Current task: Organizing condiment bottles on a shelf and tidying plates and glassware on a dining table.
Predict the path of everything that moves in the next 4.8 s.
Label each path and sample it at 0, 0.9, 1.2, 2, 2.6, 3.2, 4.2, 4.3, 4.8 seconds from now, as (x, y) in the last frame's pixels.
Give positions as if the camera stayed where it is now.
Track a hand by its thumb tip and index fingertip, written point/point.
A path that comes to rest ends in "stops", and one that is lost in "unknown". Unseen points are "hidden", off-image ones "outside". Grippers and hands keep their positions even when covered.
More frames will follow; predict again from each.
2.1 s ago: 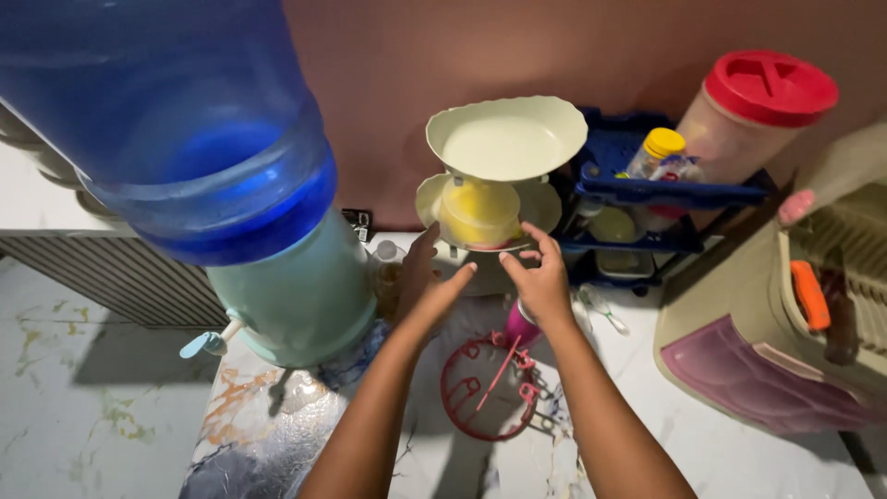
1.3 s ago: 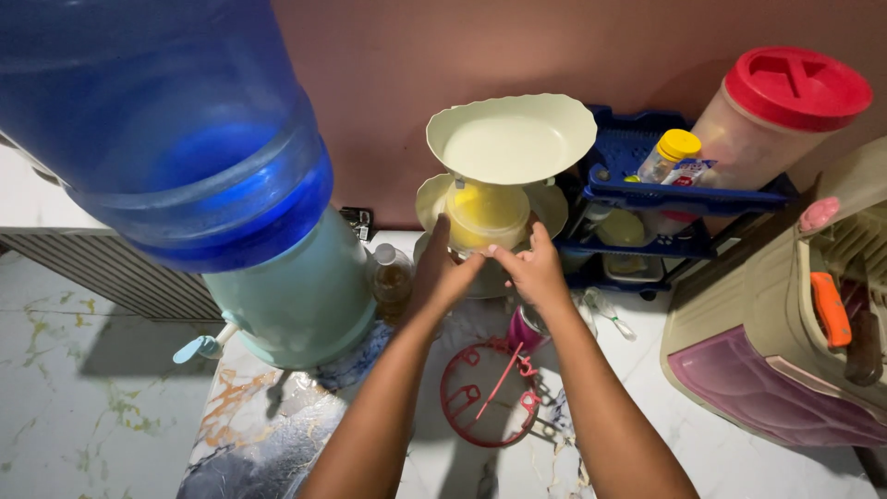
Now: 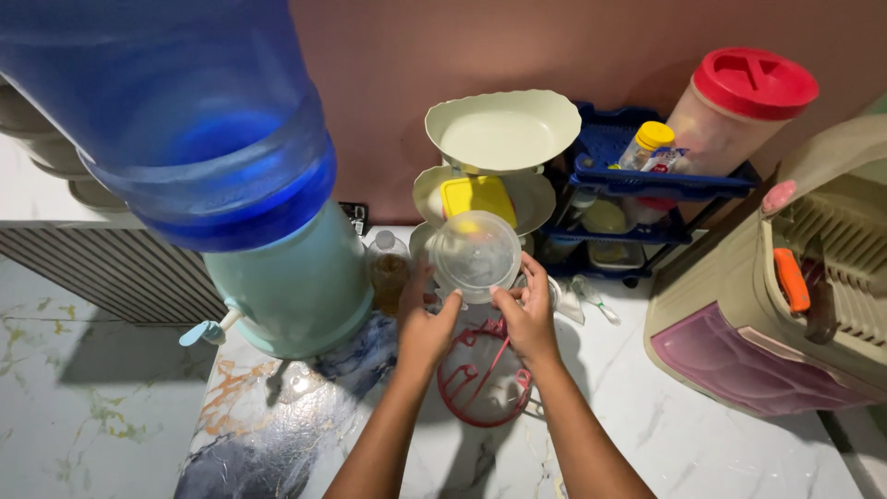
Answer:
clear round plastic container: (477, 255) (443, 306) (435, 328) (450, 392) (452, 498) outside outside outside outside
left hand: (456, 295)/(422, 255) (414, 319)/(404, 300) (403, 328)/(399, 316) (419, 384)/(402, 371) (405, 485)/(404, 447) outside outside outside outside
right hand: (495, 290)/(518, 255) (487, 340)/(499, 301) (493, 356)/(503, 320) (524, 428)/(524, 394) outside/(520, 488) outside outside outside outside

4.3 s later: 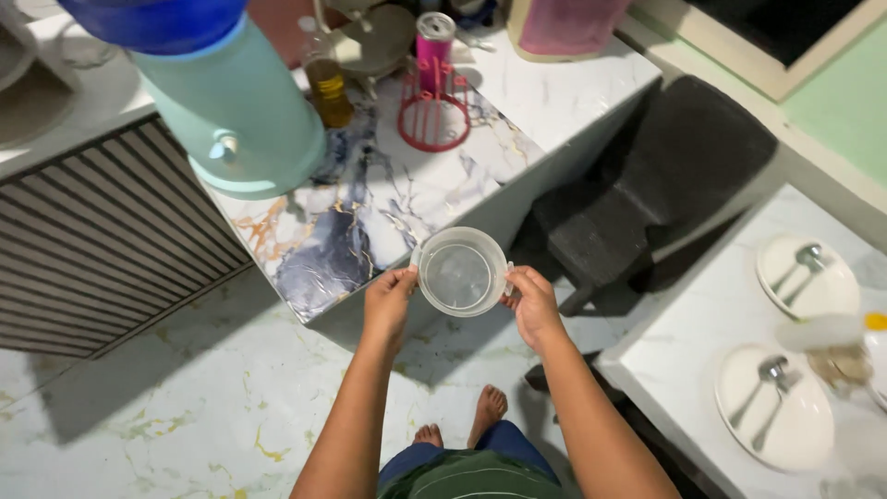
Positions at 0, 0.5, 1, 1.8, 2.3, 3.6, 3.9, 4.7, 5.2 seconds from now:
clear round plastic container: (462, 270) (534, 312) (622, 387) outside outside outside outside outside outside
left hand: (414, 267)/(419, 278) (485, 302)/(489, 311) (587, 389)/(577, 384) outside outside outside outside outside outside
right hand: (512, 272)/(507, 274) (586, 319)/(588, 330) (677, 396)/(668, 397) outside outside outside outside outside outside

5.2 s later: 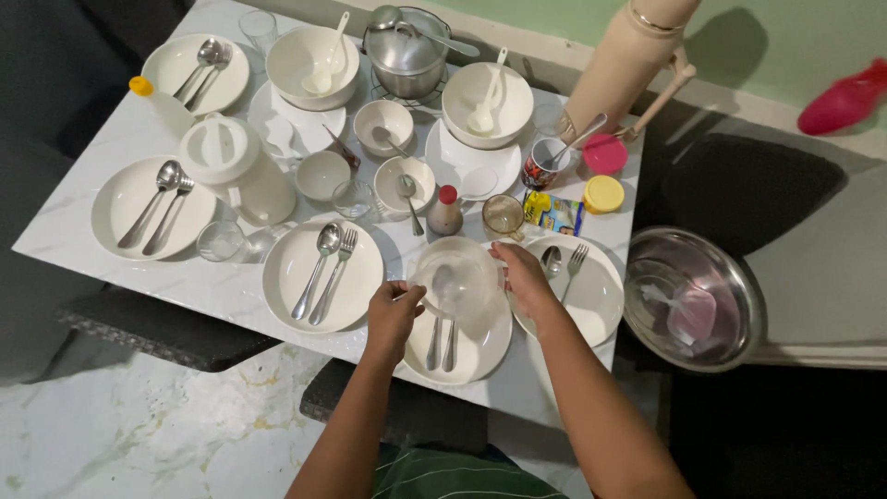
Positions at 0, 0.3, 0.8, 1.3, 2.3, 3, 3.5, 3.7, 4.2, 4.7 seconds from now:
clear round plastic container: (457, 277) (464, 275) (470, 269) (473, 272) (508, 247) (512, 247) (512, 247) (502, 245) (473, 233) (478, 232)
red-capped dark sauce bottle: (445, 212) (445, 212) (445, 212) (445, 212) (445, 212) (463, 216) (449, 222) (438, 218) (406, 205) (416, 207)
left hand: (422, 287)/(415, 289) (432, 281)/(424, 280) (438, 273)/(430, 270) (440, 268)/(434, 268) (457, 270)/(427, 241) (480, 216)/(457, 195) (465, 220)/(452, 204) (455, 214)/(441, 201) (421, 202)/(400, 187) (429, 205)/(409, 190)
right hand: (499, 246)/(491, 246) (490, 239)/(485, 238) (488, 231)/(499, 226) (495, 243)/(490, 249) (543, 242)/(541, 245) (543, 247)/(544, 250) (545, 247)/(554, 243) (533, 244)/(538, 246) (492, 236)/(507, 242) (483, 240)/(510, 247)

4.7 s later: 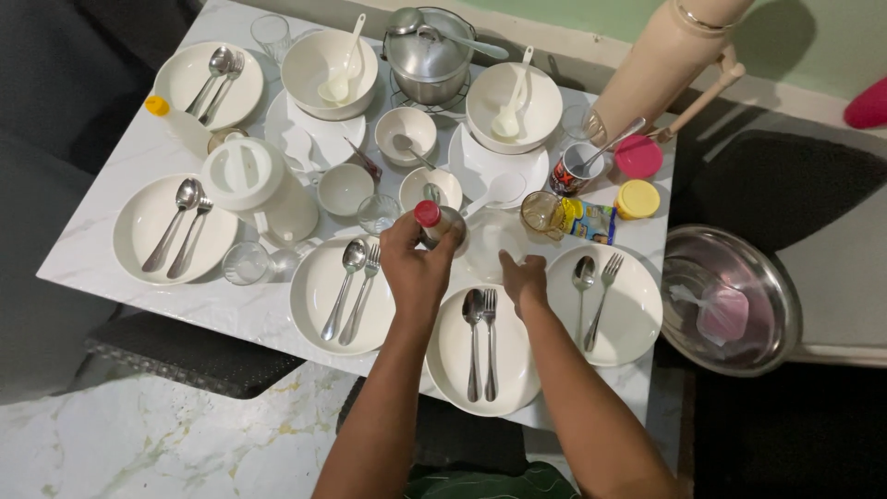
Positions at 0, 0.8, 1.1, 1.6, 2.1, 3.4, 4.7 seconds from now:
clear round plastic container: (496, 244) (468, 246) stops
red-capped dark sauce bottle: (437, 226) (479, 248) (490, 262) (484, 291) (495, 330) (256, 366) (89, 201)
left hand: (459, 233)/(437, 217) (497, 252)/(482, 244) (502, 274)/(493, 263) (493, 306)/(479, 295) (510, 361)/(497, 342) (244, 446)/(212, 394) (79, 223)/(40, 203)
right hand: (502, 253)/(529, 258) (490, 294)/(511, 261) (482, 309)/(515, 278) (468, 324)/(502, 294) (473, 358)/(505, 327) (246, 421)/(268, 362) (160, 225)/(194, 195)

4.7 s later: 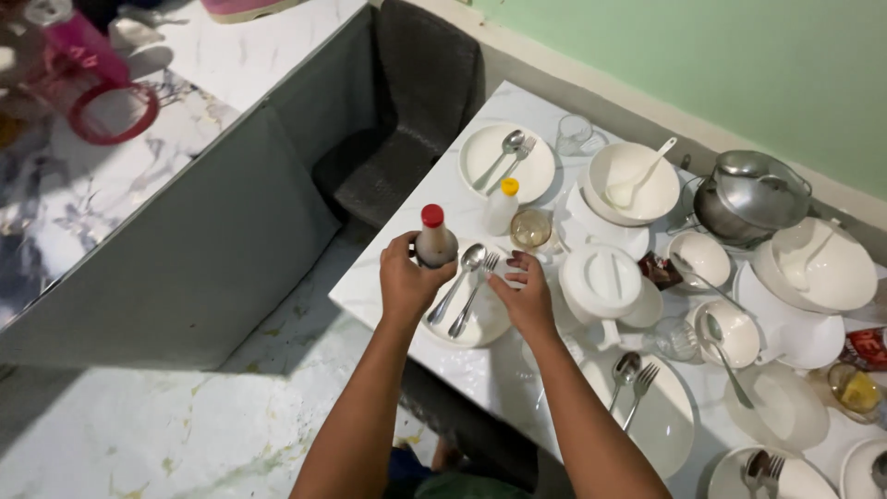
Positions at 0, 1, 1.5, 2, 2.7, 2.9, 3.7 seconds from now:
red-capped dark sauce bottle: (435, 240) (467, 191) (474, 199) (479, 200) (491, 202) stops
yellow-capped translucent bottle: (502, 208) (506, 200) (505, 205) (511, 212) (521, 219) stops
left hand: (453, 266)/(420, 238) (473, 200)/(456, 172) (478, 206)/(463, 177) (481, 209)/(466, 174) (439, 240)/(430, 224) (429, 255)/(421, 237) (323, 321)/(316, 308)
right hand: (488, 278)/(514, 255) (493, 200)/(519, 184) (492, 199)/(512, 186) (494, 203)/(520, 189) (487, 235)/(496, 236) (479, 251)/(483, 250) (372, 305)/(389, 308)

